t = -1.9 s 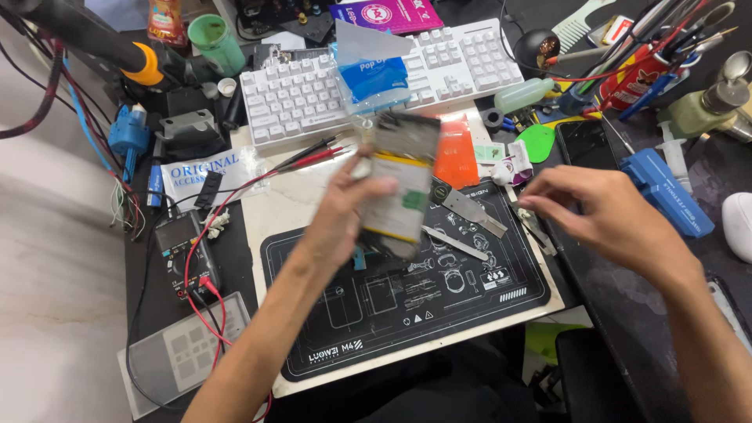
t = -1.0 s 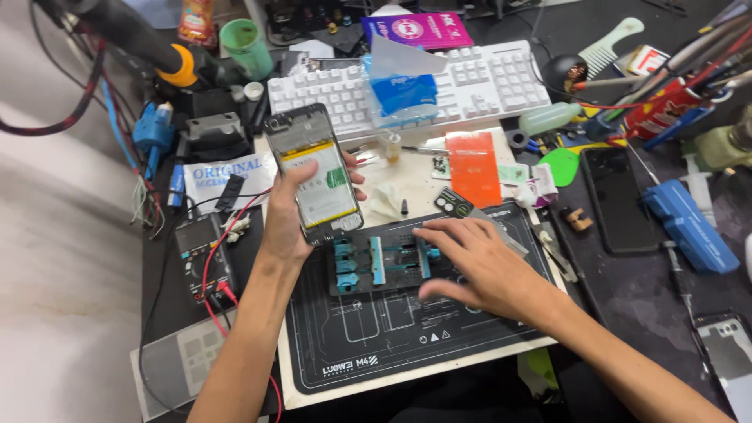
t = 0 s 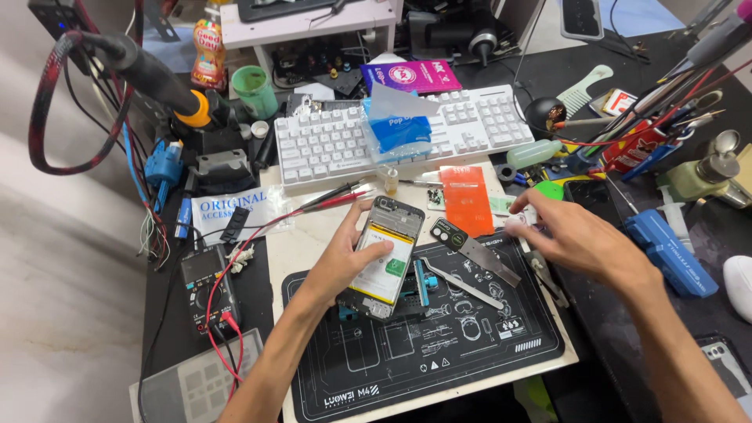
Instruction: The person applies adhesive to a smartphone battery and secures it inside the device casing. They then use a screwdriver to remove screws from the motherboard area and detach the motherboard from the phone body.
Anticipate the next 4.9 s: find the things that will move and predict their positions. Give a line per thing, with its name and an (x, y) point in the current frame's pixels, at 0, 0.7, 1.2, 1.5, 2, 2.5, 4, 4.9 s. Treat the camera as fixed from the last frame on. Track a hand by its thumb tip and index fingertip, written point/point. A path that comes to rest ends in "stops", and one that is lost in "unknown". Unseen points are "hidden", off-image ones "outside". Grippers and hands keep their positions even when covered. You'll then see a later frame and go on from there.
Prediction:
opened smartphone with exposed battery: (383, 257) (394, 260) (403, 260) (402, 265) (408, 273) (412, 294) (405, 302) (404, 297)
white and purple glue tube: (522, 219) (523, 218) (412, 229) (412, 256) (423, 272) (424, 288) (422, 279) (419, 285)
left hand: (391, 246)/(384, 205) (404, 246)/(419, 233) (417, 258)/(419, 237) (411, 253)/(421, 247) (425, 270)/(430, 268) (425, 281)/(438, 280) (418, 276)/(426, 286) (415, 277)/(427, 283)
right hand: (514, 230)/(520, 209) (512, 237)/(515, 207) (404, 240)/(416, 227) (461, 212)/(441, 199) (435, 242)/(433, 237) (442, 248)/(446, 246) (442, 241)/(448, 233) (456, 223)/(467, 217)

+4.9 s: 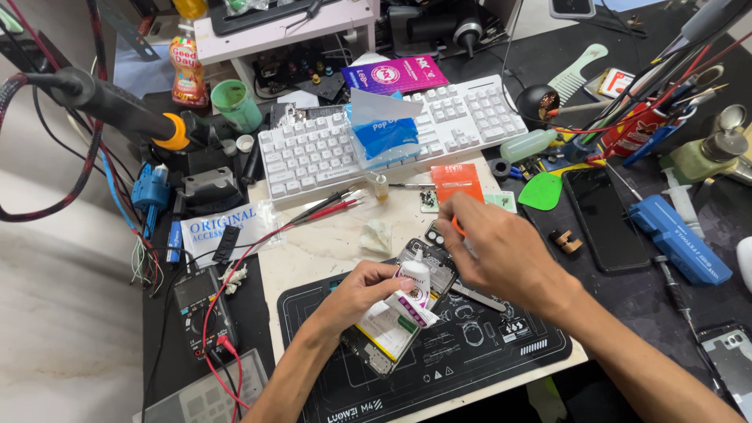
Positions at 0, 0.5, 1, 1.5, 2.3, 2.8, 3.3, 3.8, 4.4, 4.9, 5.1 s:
opened smartphone with exposed battery: (398, 307) (401, 306) (398, 301) (397, 300) (398, 300) (394, 297) (394, 290) stops
white and purple glue tube: (412, 293) (413, 296) (413, 281) (403, 286) (391, 288) (380, 285) (378, 283) (381, 281) (385, 286) stops
small black glue cap: hidden hidden hidden hidden hidden hidden (433, 226) (423, 229) (420, 236) (426, 238) (427, 244)
left hand: (407, 285)/(421, 289) (407, 291)/(421, 294) (404, 283)/(418, 280) (400, 289)/(424, 279) (390, 282)/(403, 297) (375, 257)/(393, 298) (375, 251)/(394, 288) (375, 259)/(397, 284) (379, 266)/(398, 288) (383, 270)/(418, 263) (381, 265)/(418, 254)
right hand: (441, 229)/(452, 221) (440, 242)/(449, 233) (450, 221)/(473, 223) (452, 219)/(460, 213) (452, 230)/(463, 220) (434, 239)/(447, 228) (441, 231)/(435, 219) (427, 241)/(414, 230) (424, 247)/(413, 236) (428, 248)/(419, 240) (430, 256)/(421, 241)

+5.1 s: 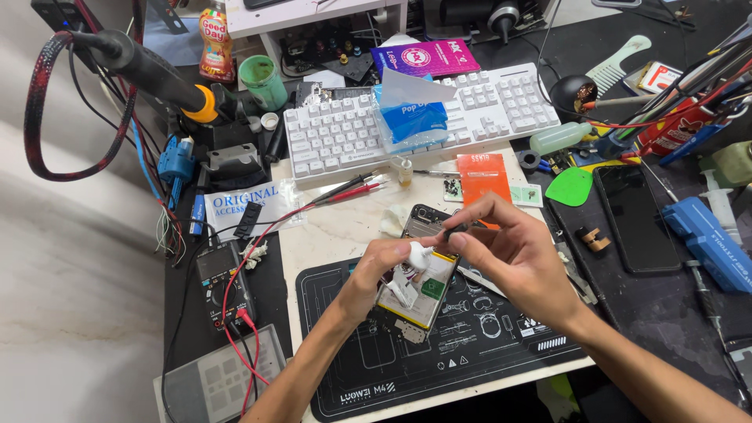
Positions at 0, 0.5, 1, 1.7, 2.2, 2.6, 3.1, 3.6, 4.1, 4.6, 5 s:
opened smartphone with exposed battery: (419, 273) (418, 272) (418, 273) (416, 268) (416, 270) (416, 270) (423, 279) (424, 282) (424, 279) (412, 266) (364, 238)
white and purple glue tube: (408, 273) (407, 272) (406, 273) (402, 273) (403, 273) (404, 272) (411, 284) (416, 286) (415, 284) (456, 229) (557, 166)
small black glue cap: (456, 231) (454, 235) (454, 235) (448, 231) (445, 230) (437, 238) hidden hidden hidden hidden hidden
left hand: (405, 250)/(441, 243) (404, 250)/(440, 241) (401, 253)/(437, 244) (399, 246)/(418, 275) (402, 246)/(417, 277) (401, 246)/(420, 275) (417, 257)/(431, 286) (424, 253)/(432, 285) (421, 252)/(436, 284) (395, 231)/(417, 261) (344, 207)/(368, 216)
right hand: (459, 243)/(450, 228) (456, 248)/(449, 233) (455, 248)/(449, 235) (451, 244)/(446, 233) (450, 245)/(437, 231) (440, 252)/(432, 237) (433, 259)/(454, 268) (444, 260)/(456, 253) (445, 266)/(457, 253) (502, 213)/(491, 216) (579, 165)/(592, 176)

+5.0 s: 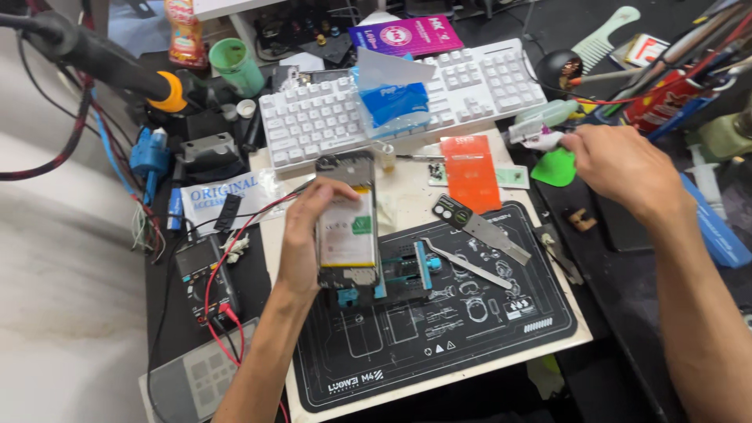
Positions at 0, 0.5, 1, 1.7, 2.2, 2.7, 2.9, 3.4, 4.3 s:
opened smartphone with exposed battery: (347, 221) (277, 191) (286, 195) (382, 222) (473, 257) (471, 255) (460, 251) (460, 262) (466, 258)
white and purple glue tube: (544, 141) (524, 151) stops
black and teal circuit board holder: (385, 276) (351, 277) (341, 260) (343, 227) stops
black precision screwdriver: (690, 274) (690, 274) (690, 274) (702, 273) (709, 272) (684, 219) (636, 190) (580, 184) (726, 142)
left hand: (323, 189)/(350, 198) (244, 166)/(271, 166) (260, 174)/(273, 148) (378, 203)/(349, 142) (475, 247)/(463, 181) (485, 249)/(492, 247) (477, 250)/(471, 253) (475, 250)/(478, 217) (479, 251)/(483, 215)
right hand: (565, 138)/(578, 149) (396, 313)/(397, 251) (366, 282)/(345, 225) (561, 198)/(550, 181) (689, 270)/(723, 268) (673, 237)/(685, 217) (619, 222)/(625, 200) (580, 197)/(577, 193) (721, 171)/(721, 145)

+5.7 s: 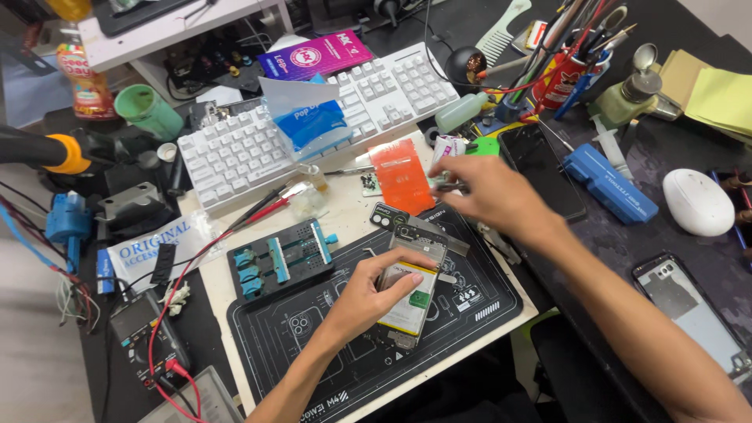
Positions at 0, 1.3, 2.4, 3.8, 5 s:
opened smartphone with exposed battery: (408, 289) (402, 291) (398, 288) (358, 261) (366, 267)
black precision screwdriver: (450, 187) (457, 151) (433, 170) (415, 172) (403, 235)
orange plastic card: (402, 177) (466, 113) (472, 144) stops
left hand: (420, 282)/(433, 269) (413, 285)/(426, 280) (409, 280)/(422, 276) (359, 247)/(346, 219) (368, 253)/(359, 218)
right hand: (436, 194)/(435, 172) (437, 157)/(436, 125) (423, 181)/(436, 166) (427, 187)/(425, 175) (397, 253)/(397, 229)

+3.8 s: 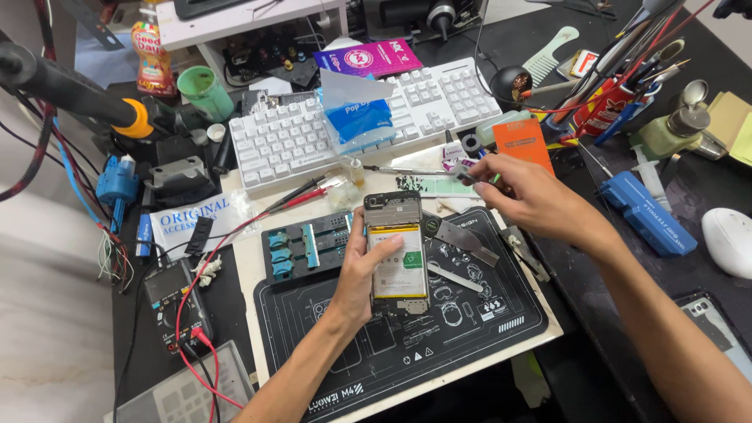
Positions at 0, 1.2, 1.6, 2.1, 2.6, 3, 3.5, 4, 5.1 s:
opened smartphone with exposed battery: (396, 253) (400, 262) (402, 263) (411, 270) (411, 273) (411, 274) (411, 277) (410, 276) (403, 272)
black precision screwdriver: (463, 175) (447, 232) (450, 233) (454, 236) (458, 236) (458, 237) (450, 239) (445, 235) hidden
left hand: (400, 239)/(389, 211) (405, 248)/(398, 213) (407, 249)/(400, 215) (416, 261)/(400, 210) (415, 263)/(389, 213) (417, 264)/(406, 215) (416, 265)/(405, 216) (416, 265)/(410, 221) (403, 262)/(392, 213)
right hand: (474, 190)/(472, 179) (439, 249)/(441, 226) (442, 251)/(443, 227) (438, 251)/(448, 215) (441, 252)/(449, 208) (436, 251)/(448, 210) (444, 243)/(450, 226) (447, 249)/(456, 230) (464, 207)/(465, 191)

